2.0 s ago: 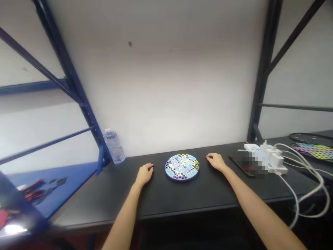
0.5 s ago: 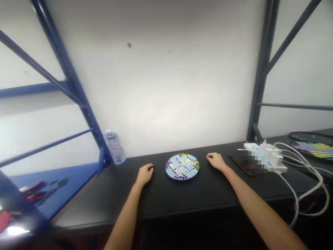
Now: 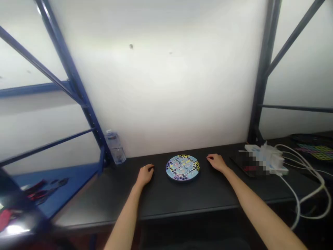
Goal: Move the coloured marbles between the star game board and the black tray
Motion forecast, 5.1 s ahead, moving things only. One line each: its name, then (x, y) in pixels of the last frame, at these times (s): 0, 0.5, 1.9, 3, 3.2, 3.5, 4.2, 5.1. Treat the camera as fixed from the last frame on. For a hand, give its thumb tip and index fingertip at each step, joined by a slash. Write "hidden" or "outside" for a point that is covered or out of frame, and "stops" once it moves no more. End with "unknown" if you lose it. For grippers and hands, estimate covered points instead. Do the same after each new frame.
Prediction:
left hand: (153, 169)/(155, 165) (153, 169)/(155, 165) (153, 169)/(155, 166) (161, 170)/(164, 168) (162, 170)/(164, 168) (163, 170)/(165, 168) (163, 170)/(165, 168) (164, 174)/(164, 169)
right hand: (209, 158)/(206, 158) (202, 158)/(198, 157) (186, 187)/(183, 172) (185, 186)/(183, 173) (185, 186)/(183, 173) (185, 186)/(183, 172) (185, 185)/(182, 173) (185, 179)/(183, 168)

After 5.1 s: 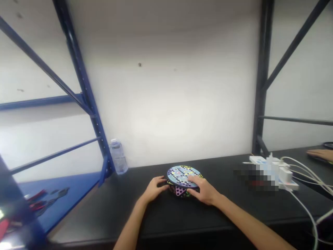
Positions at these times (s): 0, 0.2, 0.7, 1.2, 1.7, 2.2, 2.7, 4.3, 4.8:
round black tray lid with patterned blue face: (185, 176) (186, 167) (209, 161) (206, 166) (205, 169) (209, 171) stops
round star game board: (183, 190) (183, 190) (183, 190) (177, 184) stops
left hand: (168, 186)/(167, 180) (168, 187)/(167, 180) (168, 184)/(167, 180) (160, 183)/(162, 180) (158, 183)/(160, 180) (158, 182)/(161, 180) (158, 180)/(161, 180) unknown
right hand: (190, 192)/(187, 180) (198, 176)/(194, 171) (225, 157)/(219, 159) (218, 167)/(221, 169) (210, 172)/(208, 170) (212, 173)/(212, 175) (212, 173)/(211, 174) (195, 171)/(194, 169) (198, 169)/(197, 166)

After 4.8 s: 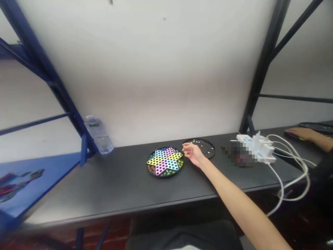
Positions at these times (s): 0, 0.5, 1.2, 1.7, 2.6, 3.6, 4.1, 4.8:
right hand: (186, 148)/(185, 145) (184, 147)/(186, 151) (183, 150)/(184, 154) (179, 155)/(183, 158) (184, 145)/(189, 153) (180, 151)/(180, 152) (187, 143)/(191, 151) (178, 161)/(179, 162)

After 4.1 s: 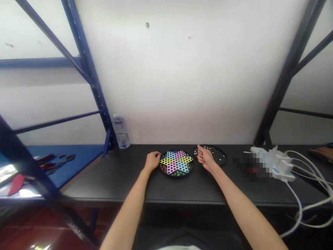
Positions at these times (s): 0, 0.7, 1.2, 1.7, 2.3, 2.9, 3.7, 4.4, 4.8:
right hand: (199, 146)/(202, 154) (190, 163)/(190, 163) (198, 147)/(202, 156) (190, 167)/(189, 168) (206, 143)/(203, 145) (211, 144)/(212, 152) (201, 157)/(205, 160) (205, 153)/(206, 158) (207, 153)/(207, 157)

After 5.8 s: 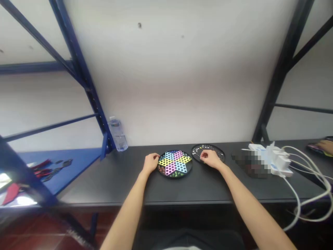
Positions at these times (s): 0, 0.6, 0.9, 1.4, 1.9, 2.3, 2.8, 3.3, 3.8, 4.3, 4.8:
round star game board: (175, 163) (175, 163) (175, 163) (175, 163) (175, 163) (175, 163) (175, 163) (175, 163) (173, 164) (172, 169) (172, 170)
right hand: (202, 158)/(202, 158) (202, 157)/(202, 157) (201, 158)/(201, 158) (206, 157)/(204, 157) (206, 155)/(206, 157) (206, 156)/(205, 157) (210, 152)/(209, 154) (198, 154)/(196, 155) (188, 159)/(187, 160) (189, 161)/(187, 162) (186, 159)/(187, 159)

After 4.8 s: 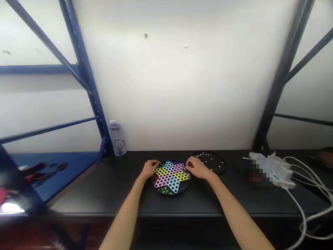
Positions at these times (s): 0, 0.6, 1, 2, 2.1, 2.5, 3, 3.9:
right hand: (187, 167)/(188, 167) (190, 155)/(189, 158) (190, 170)/(185, 169) (188, 166)/(188, 165) (190, 160)/(189, 162) (186, 160)/(190, 163) (190, 169)/(187, 167) unknown

